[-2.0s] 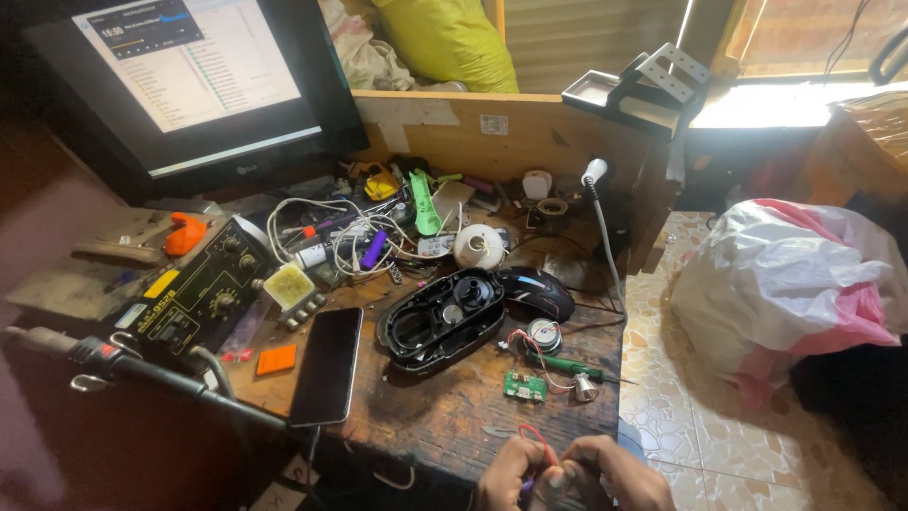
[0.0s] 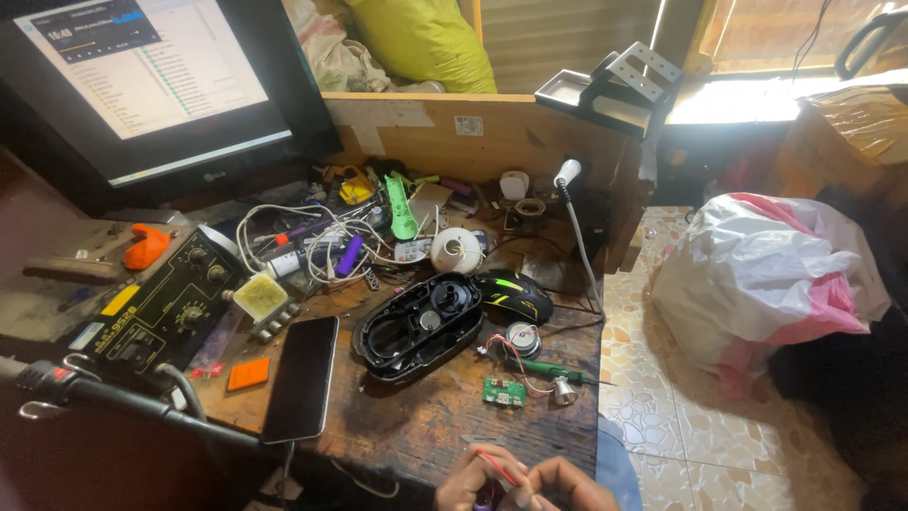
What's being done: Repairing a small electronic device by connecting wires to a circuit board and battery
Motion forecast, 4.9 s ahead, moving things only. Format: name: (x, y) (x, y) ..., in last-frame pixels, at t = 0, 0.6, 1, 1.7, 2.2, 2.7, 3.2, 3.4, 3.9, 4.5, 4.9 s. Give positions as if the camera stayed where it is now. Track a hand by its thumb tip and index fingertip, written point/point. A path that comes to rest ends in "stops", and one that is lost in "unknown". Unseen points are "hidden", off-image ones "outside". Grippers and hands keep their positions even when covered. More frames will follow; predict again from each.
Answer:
purple cylindrical battery with red wires: (488, 495) (434, 454) (442, 450) (426, 417) (403, 398) (408, 417) (394, 403) (383, 399) (413, 396) (411, 406) (416, 416)
left hand: (534, 477)/(528, 487) (459, 424)/(464, 430) (431, 395)/(441, 410) (421, 380)/(429, 370) (355, 379)/(391, 396) (376, 452)/(372, 432) (325, 505)/(329, 483) (361, 443)/(380, 432) (441, 422)/(444, 425) (418, 367)/(426, 373) (431, 377)/(434, 391)
right hand: (520, 493)/(524, 500) (475, 424)/(473, 431) (502, 411)/(496, 405) (561, 487)/(560, 473) (524, 497)/(523, 490) (413, 422)/(396, 402) (384, 412)/(373, 401) (398, 419)/(394, 410) (456, 429)/(458, 419) (510, 365)/(496, 345) (505, 411)/(505, 377)

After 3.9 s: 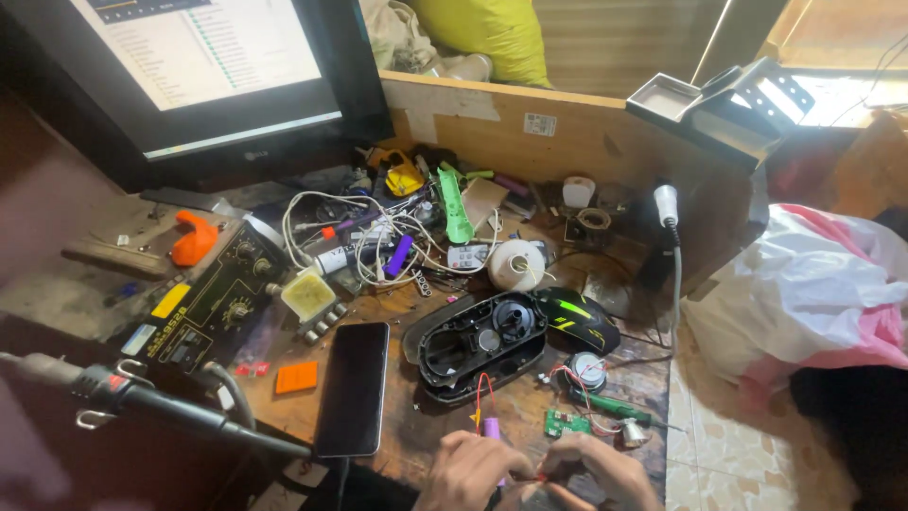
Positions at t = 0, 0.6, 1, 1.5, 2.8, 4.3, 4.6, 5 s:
purple cylindrical battery with red wires: (494, 441) (502, 462) (502, 469) (507, 462) (495, 446) (490, 435) stops
small green circuit board: (567, 423) (567, 423) (565, 435) (572, 439) (548, 435) (541, 459) (530, 458) (528, 459)
left hand: (532, 480)/(526, 476) (513, 424)/(511, 421) (525, 434)/(515, 438) (529, 423)/(520, 428) (538, 450)/(529, 447) (529, 467)/(531, 435) (526, 455)/(528, 439) (523, 456)/(530, 439)
right hand: (542, 484)/(542, 472) (590, 411)/(578, 389) (575, 453)/(576, 416) (569, 461)/(576, 418) (545, 460)/(543, 431) (543, 468)/(537, 454) (547, 470)/(527, 447) (542, 475)/(523, 442)

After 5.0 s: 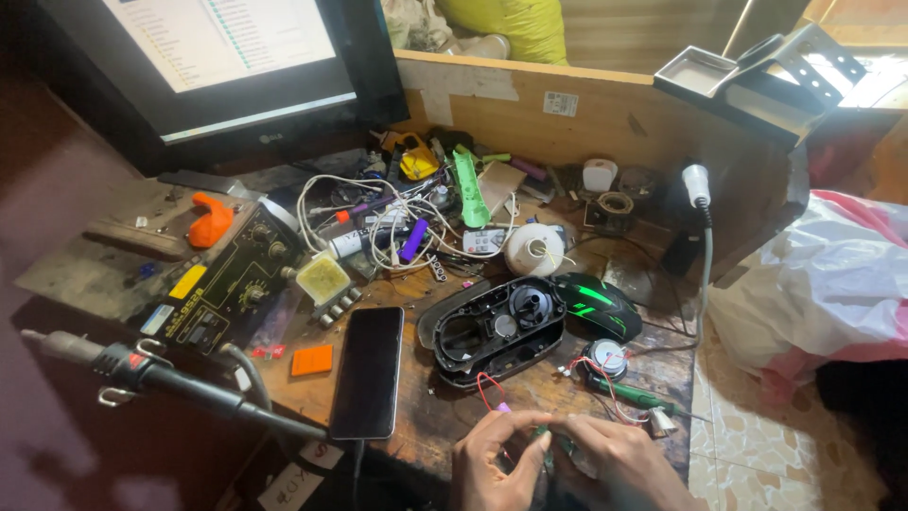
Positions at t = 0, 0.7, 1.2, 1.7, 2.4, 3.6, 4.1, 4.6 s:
purple cylindrical battery with red wires: (506, 413) (509, 418) (519, 417) (529, 426) (523, 434) (531, 452) (523, 425) (529, 442)
small green circuit board: (548, 441) (554, 446) (573, 453) (582, 448) (565, 444) stops
left hand: (544, 438)/(551, 421) (546, 447)/(544, 420) (569, 459)/(551, 457) (566, 449)/(562, 438) (543, 441)/(544, 440) (551, 437)/(545, 448) (561, 435)/(555, 443) (573, 448)/(561, 452)
right hand: (562, 457)/(542, 425) (566, 457)/(553, 440) (583, 458)/(565, 444) (590, 449)/(580, 440) (576, 455)/(573, 424) (571, 452)/(574, 448) (577, 449)/(578, 445) (580, 452)/(583, 447)

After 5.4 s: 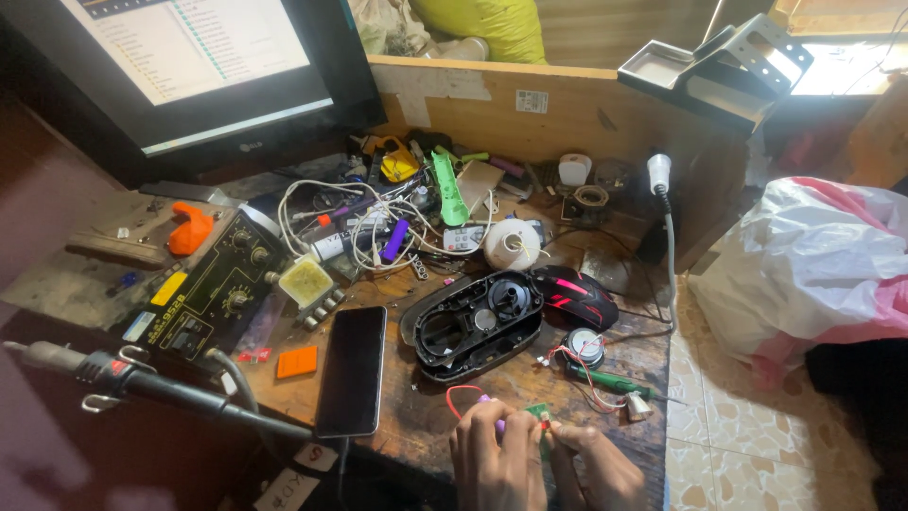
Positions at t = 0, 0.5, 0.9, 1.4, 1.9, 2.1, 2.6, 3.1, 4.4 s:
small green circuit board: (539, 424) (543, 427) (553, 430) (543, 441) (537, 445) (542, 439) (538, 438) (521, 438) (525, 420)
left hand: (539, 425)/(534, 422) (541, 426)/(537, 427) (548, 429)/(549, 427) (541, 445)/(536, 418) (537, 431)/(534, 425) (530, 427)/(524, 419) (531, 443)/(525, 427) (523, 436)/(525, 430) (500, 405)/(503, 414)
right hand: (552, 435)/(552, 431) (547, 441)/(547, 439) (567, 431)/(558, 438) (559, 449)/(560, 451) (552, 456)/(553, 453) (556, 450)/(558, 447) (550, 452)/(550, 445) (538, 455)/(534, 445) (515, 466)/(523, 456)

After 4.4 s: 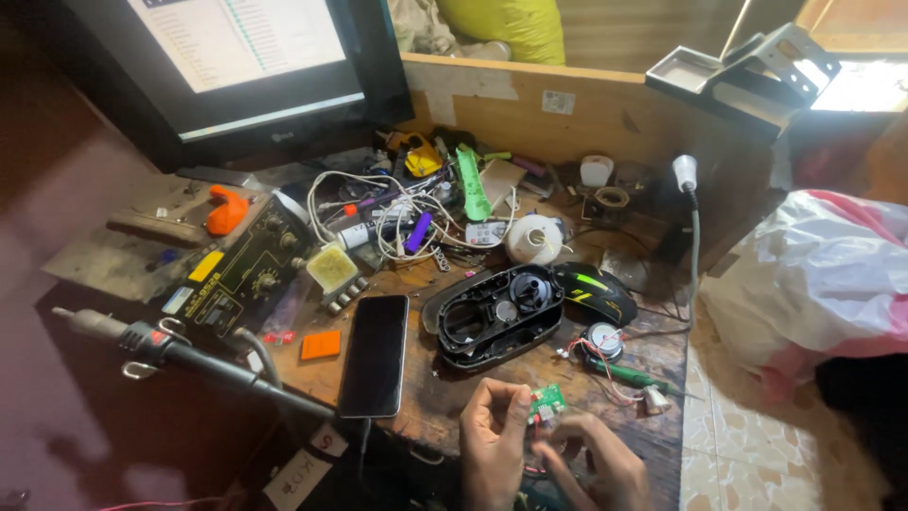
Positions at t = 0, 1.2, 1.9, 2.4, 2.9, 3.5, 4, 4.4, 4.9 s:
small green circuit board: (546, 406) (536, 391) (541, 398) (534, 395) (532, 395) (531, 385) (533, 391) (533, 391) (531, 383)
right hand: (537, 448)/(545, 440) (544, 411)/(539, 400) (541, 416)/(542, 408) (539, 420)/(539, 412) (545, 411)/(541, 404) (539, 407)/(537, 397) (540, 409)/(538, 400) (535, 402)/(538, 406) (532, 406)/(537, 410)

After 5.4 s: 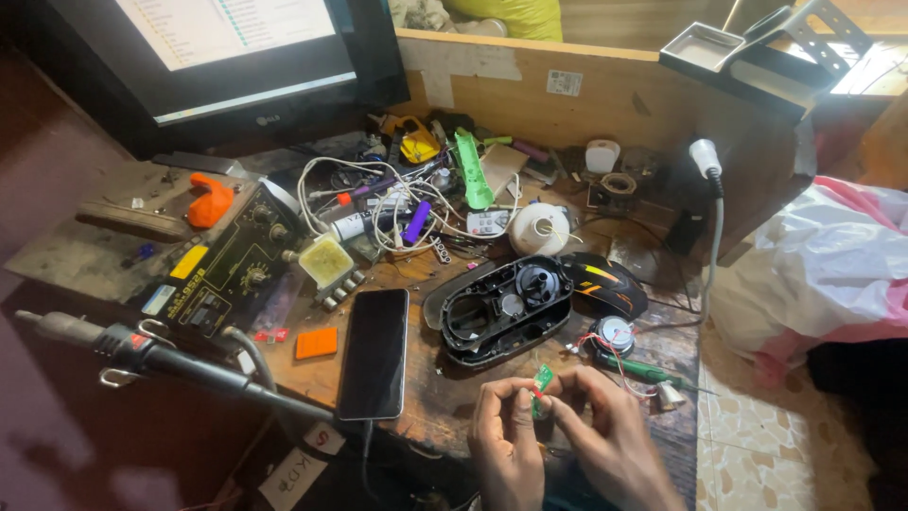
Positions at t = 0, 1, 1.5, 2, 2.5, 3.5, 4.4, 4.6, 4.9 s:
purple cylindrical battery with red wires: hidden hidden (546, 401) (547, 404) hidden hidden (557, 416) stops
left hand: (522, 393)/(534, 390) (516, 393)/(536, 393) (508, 390)/(526, 390) (496, 384)/(515, 387) (530, 395)/(532, 391) (525, 395)/(529, 393) (530, 397)/(533, 393) (531, 399)/(534, 383) (546, 411)/(544, 395)
right hand: (544, 399)/(543, 400) (544, 400)/(553, 406) (552, 428)/(551, 424) (562, 429)/(556, 413) (554, 414)/(555, 415) (548, 403)/(550, 399) (548, 390)/(563, 389) (545, 394)/(547, 378) (551, 401)/(551, 396)

